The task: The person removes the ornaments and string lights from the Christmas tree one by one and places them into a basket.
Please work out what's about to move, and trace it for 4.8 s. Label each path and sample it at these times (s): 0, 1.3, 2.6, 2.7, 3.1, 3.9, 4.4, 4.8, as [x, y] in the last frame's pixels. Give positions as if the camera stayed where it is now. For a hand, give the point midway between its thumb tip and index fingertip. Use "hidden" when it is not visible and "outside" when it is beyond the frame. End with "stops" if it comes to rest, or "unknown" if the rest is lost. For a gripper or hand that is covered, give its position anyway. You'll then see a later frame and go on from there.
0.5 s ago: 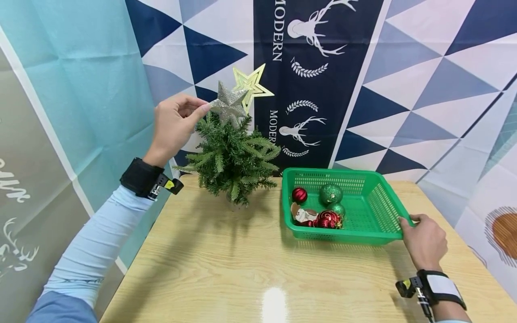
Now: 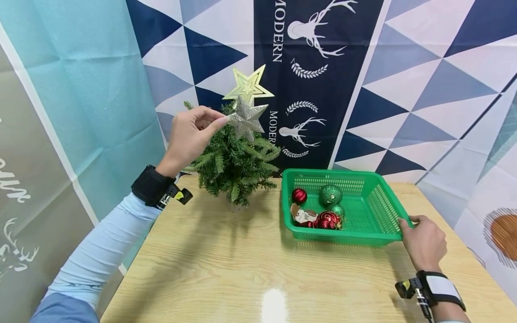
silver glitter star: [246, 118] [288, 157] [306, 190] [307, 192] [309, 198] [309, 200] [309, 204] [308, 205]
left hand: [232, 120] [277, 156] [297, 188] [299, 190] [303, 195] [305, 197] [307, 201] [308, 202]

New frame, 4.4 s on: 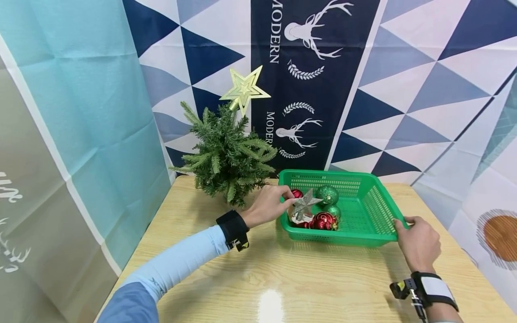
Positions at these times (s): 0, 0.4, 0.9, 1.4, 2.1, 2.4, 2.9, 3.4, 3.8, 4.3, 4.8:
silver glitter star: [305, 205] [305, 206] [304, 210] [304, 217] stops
gold star tree topper: [244, 90] [244, 90] [244, 90] [244, 90] [244, 90] [245, 89] [242, 88] [240, 85] [242, 76] [250, 66] [265, 83]
left hand: [304, 201] [304, 203] [304, 206] [305, 213] [219, 87] [228, 97] [231, 101] [226, 98] [230, 90] [236, 85] [249, 98]

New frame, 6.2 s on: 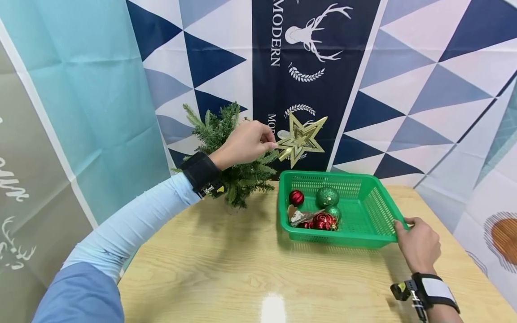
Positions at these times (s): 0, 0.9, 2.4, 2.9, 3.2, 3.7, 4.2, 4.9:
gold star tree topper: [300, 141] [316, 163] [316, 186] [315, 192] [314, 195] [315, 198] [314, 202] [312, 206]
left hand: [283, 147] [299, 166] [302, 188] [297, 192] [295, 192] [297, 195] [297, 200] [299, 203]

